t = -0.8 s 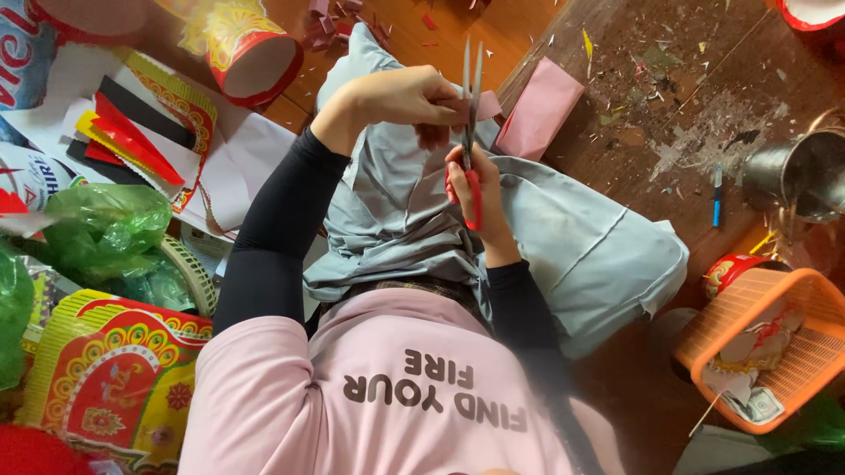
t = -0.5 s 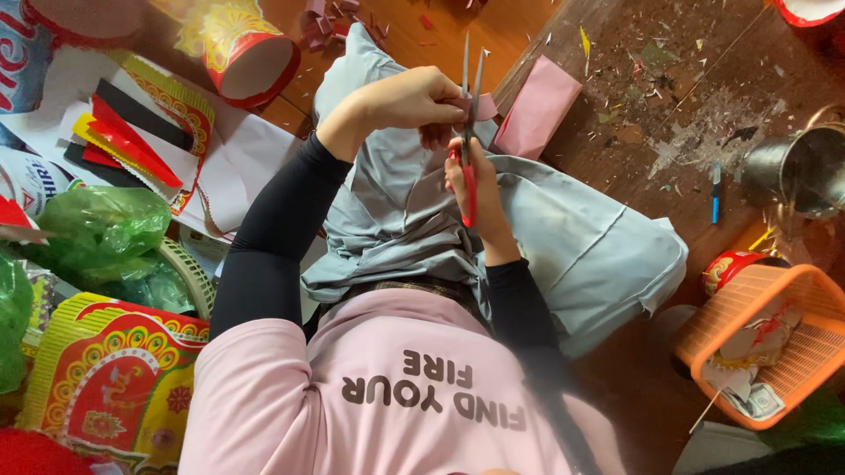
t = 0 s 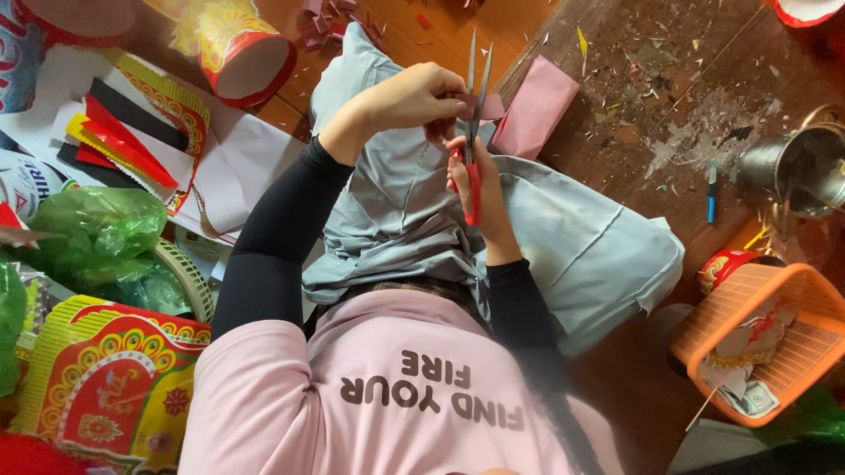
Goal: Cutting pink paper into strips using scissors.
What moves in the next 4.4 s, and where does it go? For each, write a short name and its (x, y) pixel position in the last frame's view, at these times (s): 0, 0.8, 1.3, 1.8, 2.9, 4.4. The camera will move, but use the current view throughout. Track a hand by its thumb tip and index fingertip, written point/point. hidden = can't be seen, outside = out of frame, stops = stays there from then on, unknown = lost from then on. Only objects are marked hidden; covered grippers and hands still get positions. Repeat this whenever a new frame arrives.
red-handled scissors: (471, 140) (474, 139) (473, 135) (457, 66) (567, 156) (604, 137)
small pink paper strip: (483, 107) (482, 96) (485, 97) (469, 13) hidden hidden
folded pink paper sheet: (535, 108) (535, 108) (535, 108) (535, 108) (549, 133) (518, 138)
left hand: (463, 109)/(463, 118) (474, 101)/(465, 104) (476, 97)/(467, 96) outside/(445, 2) (522, 144)/(507, 124) (481, 75)/(483, 67)
right hand: (448, 157)/(449, 148) (454, 156)/(452, 151) (454, 155)/(451, 152) (444, 80)/(443, 82) (548, 161)/(567, 167) (557, 159)/(587, 131)

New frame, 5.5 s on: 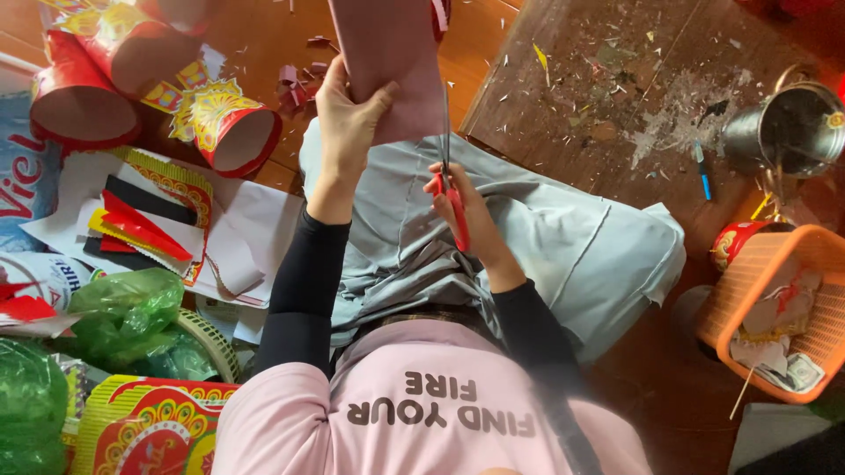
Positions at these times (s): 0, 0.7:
red-handled scissors: (446, 169) (412, 150)
folded pink paper sheet: (389, 59) (338, 49)
left hand: (395, 84)/(374, 51) (352, 76)/(330, 51)
right hand: (432, 197)/(431, 172) (401, 176)/(402, 168)

